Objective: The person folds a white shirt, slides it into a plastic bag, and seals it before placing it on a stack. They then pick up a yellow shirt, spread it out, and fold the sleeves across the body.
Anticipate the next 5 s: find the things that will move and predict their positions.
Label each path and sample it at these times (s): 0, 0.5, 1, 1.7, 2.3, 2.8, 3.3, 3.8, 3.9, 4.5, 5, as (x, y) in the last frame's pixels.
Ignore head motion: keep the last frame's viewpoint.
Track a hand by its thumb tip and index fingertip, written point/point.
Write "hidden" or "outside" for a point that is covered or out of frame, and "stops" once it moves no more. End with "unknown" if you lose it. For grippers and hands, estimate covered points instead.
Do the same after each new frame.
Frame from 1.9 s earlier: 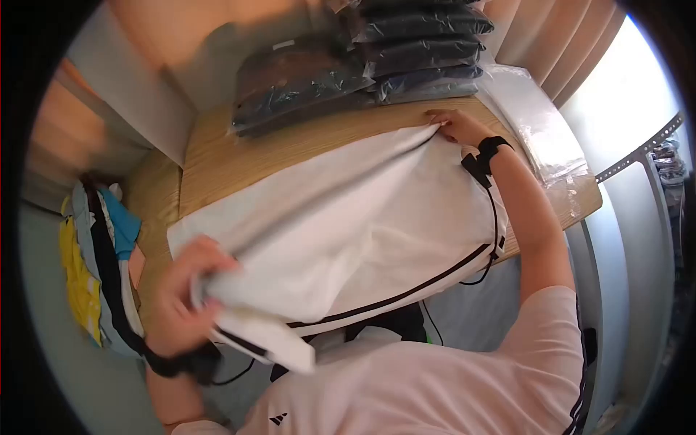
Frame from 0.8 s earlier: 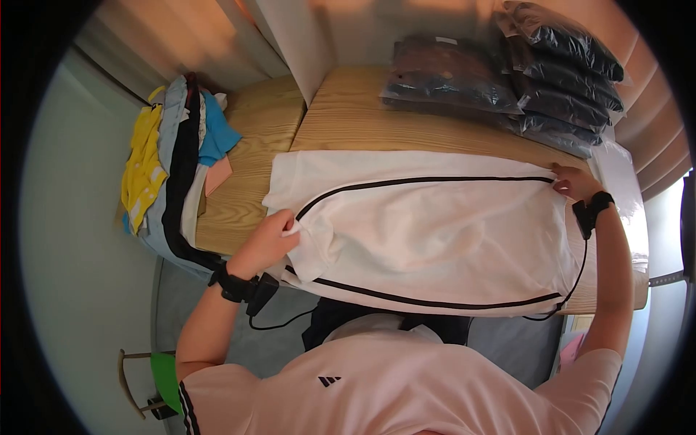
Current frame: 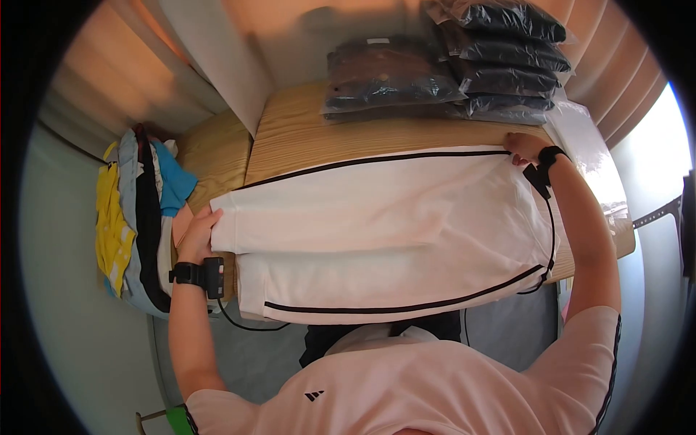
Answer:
white shirt with black stripes: (391, 234) (373, 242) (374, 244) (383, 239) (381, 239) (396, 232) (401, 234) (406, 236) (408, 233) (469, 224) (454, 223)
left hand: (221, 209)/(228, 203) (223, 230)/(232, 236) (256, 239)/(253, 244) (250, 198)/(249, 202) (253, 231)/(272, 243) (267, 229)/(278, 225) (261, 243)/(276, 245) (262, 228)/(267, 216) (288, 209)/(291, 199) (447, 195)/(446, 194) (336, 176)/(340, 166)
right hand: (506, 142)/(507, 148) (469, 186)/(467, 158) (428, 264)/(428, 234) (441, 260)/(438, 230) (326, 292)/(320, 256) (326, 295)/(323, 258) (328, 309)/(313, 279) (327, 307)/(321, 267) (334, 305)/(333, 256) (486, 211)/(452, 210) (468, 257)/(463, 229)

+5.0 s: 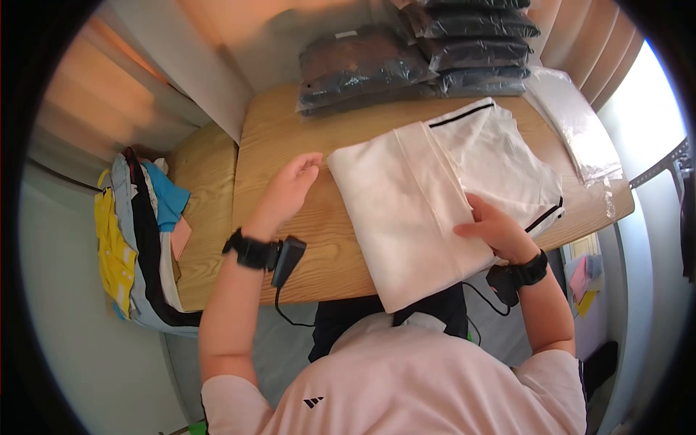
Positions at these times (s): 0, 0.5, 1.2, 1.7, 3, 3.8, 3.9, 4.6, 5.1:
white shirt with black stripes: (440, 198) (438, 196) (444, 198) (448, 194) (422, 209) (410, 205) (411, 201) (413, 205) (444, 169)
left hand: (316, 166)/(320, 157) (338, 150)/(335, 162) (357, 205)/(360, 212) (374, 219)/(376, 225) (423, 233)/(414, 196) (425, 284)/(446, 241) (429, 286)/(445, 249) (356, 171)/(367, 173) (377, 250)/(397, 174)
right hand: (458, 230)/(451, 203) (438, 183)/(433, 153) (459, 234)/(461, 228) (456, 241)/(462, 204) (440, 231)/(406, 232) (478, 246)/(470, 236) (482, 240)/(471, 232) (440, 280)/(433, 246) (455, 255)/(444, 229)

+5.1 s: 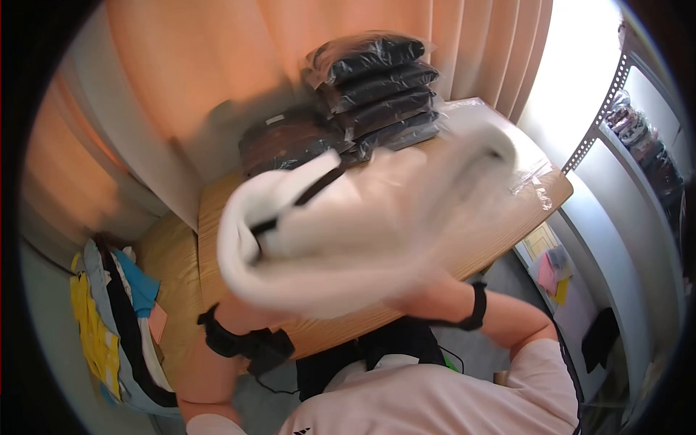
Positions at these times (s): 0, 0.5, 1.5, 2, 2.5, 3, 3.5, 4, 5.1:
white shirt with black stripes: (353, 228) (339, 261) (350, 251) (350, 249) (351, 250) (352, 250) (350, 251) (351, 251) (312, 263)
clear plastic zip bag: hidden hidden (495, 136) (495, 137) (496, 138) (494, 137) (494, 137) (523, 94) (247, 307)
left hand: (309, 297)/(313, 242) (306, 330)/(324, 301) (330, 334)/(323, 304) (332, 331)/(324, 302) (333, 333)/(325, 301) (337, 335)/(327, 301) (332, 334)/(324, 301) (334, 336)/(322, 301) (235, 356)/(222, 342)
right hand: (388, 292)/(371, 274) (412, 247)/(406, 233) (501, 179)/(511, 169) (505, 166)/(508, 170) (543, 143)/(539, 144) (540, 137)/(537, 138) (525, 149)/(523, 149) (564, 119)/(560, 117) (337, 318)/(327, 308)

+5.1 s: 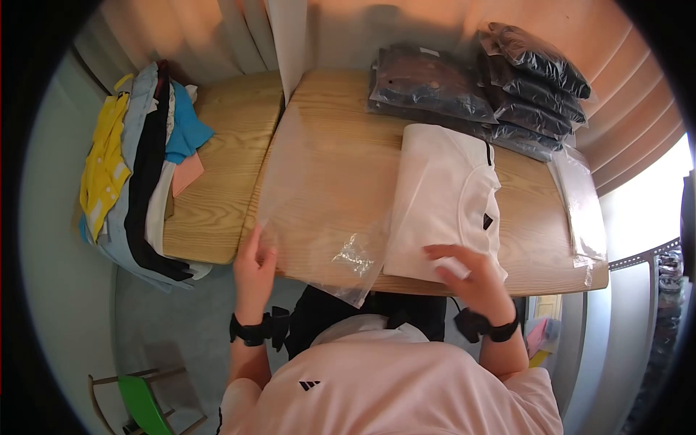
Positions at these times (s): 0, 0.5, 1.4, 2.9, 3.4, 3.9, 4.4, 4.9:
white shirt with black stripes: (446, 204) (447, 208) (476, 226) (416, 252) (410, 255) (399, 272) (401, 275) (388, 263)
clear plastic zip bag: (324, 207) (304, 192) (306, 190) (296, 182) (294, 178) (294, 163) (302, 166) (303, 185)
left hand: (273, 252)/(265, 229) (234, 201)/(225, 176) (319, 272)/(317, 257) (325, 243)/(334, 200) (326, 239)/(344, 204) (342, 195)/(361, 178) (350, 215)/(384, 185) (306, 255)/(290, 237)
right hand: (438, 270)/(433, 256) (500, 207)/(487, 211) (512, 224)/(499, 216) (445, 235)/(432, 208) (412, 199)/(407, 197) (398, 218)/(392, 186) (385, 217)/(384, 193) (416, 232)/(416, 183)

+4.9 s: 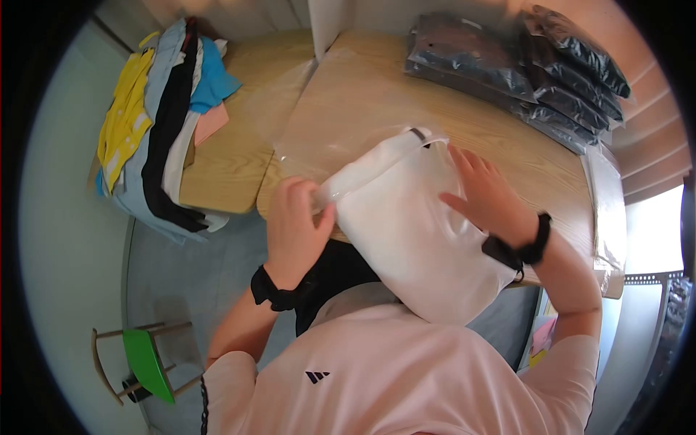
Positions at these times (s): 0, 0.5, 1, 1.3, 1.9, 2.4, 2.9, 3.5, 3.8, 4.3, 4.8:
white shirt with black stripes: (413, 226) (423, 227) (410, 212) (412, 199) (373, 209) (345, 196) (352, 210) (349, 209) (344, 199) (332, 205) (326, 195)
clear plastic zip bag: (332, 130) (330, 127) (326, 116) (321, 104) (296, 125) (274, 118) (260, 98) (268, 102) (274, 111) (273, 126) (268, 119)
left hand: (328, 207)/(312, 184) (329, 211)/(328, 207) (321, 182)/(327, 187) (323, 160)/(329, 176) (314, 217)/(318, 239) (283, 213)/(281, 213) (324, 127)/(339, 115) (338, 147)/(361, 127) (274, 186)/(279, 153) (298, 261)/(295, 255) (317, 224)/(321, 205)
right hand: (446, 197)/(451, 146) (470, 303)/(472, 284) (454, 273)/(466, 255) (456, 256)/(475, 237) (429, 270)/(416, 267) (409, 259)/(390, 253) (349, 168)/(342, 135) (335, 173)/(335, 147) (398, 191)/(407, 159) (376, 192)/(361, 182) (374, 180)/(359, 187)

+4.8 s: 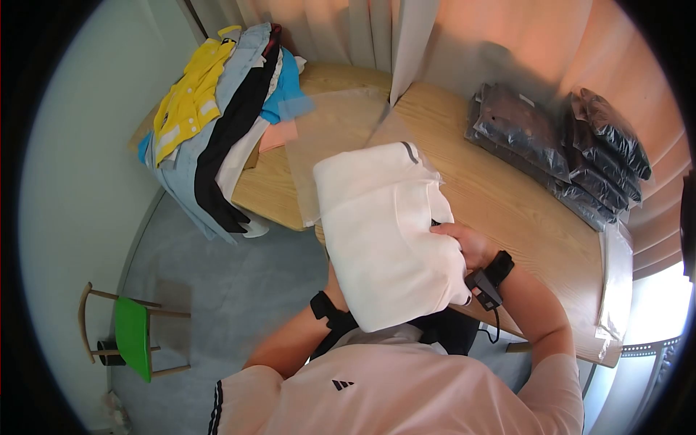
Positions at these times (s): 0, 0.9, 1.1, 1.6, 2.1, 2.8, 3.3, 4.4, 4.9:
white shirt with black stripes: (386, 234) (358, 171) (382, 191) (418, 225) (413, 214) (404, 197) (404, 186) (384, 181) (395, 191)
clear plastic zip bag: (353, 152) (352, 141) (374, 151) (417, 188) (410, 184) (403, 182) (398, 184) (395, 179) (399, 201)
left hand: (377, 258)/(381, 242) (389, 257)/(377, 227) (393, 281)/(385, 248) (353, 298)/(350, 289) (348, 245)/(349, 260) (341, 248)/(343, 268) (345, 253)/(350, 272) (361, 260)/(363, 281) (395, 297)/(387, 310)
right hand: (432, 230)/(415, 233) (392, 170)/(391, 155) (419, 193)/(419, 171) (453, 240)/(459, 217) (449, 235)/(458, 211) (416, 252)/(411, 216) (382, 241)/(365, 212) (413, 215)/(402, 209) (427, 230)/(426, 210)

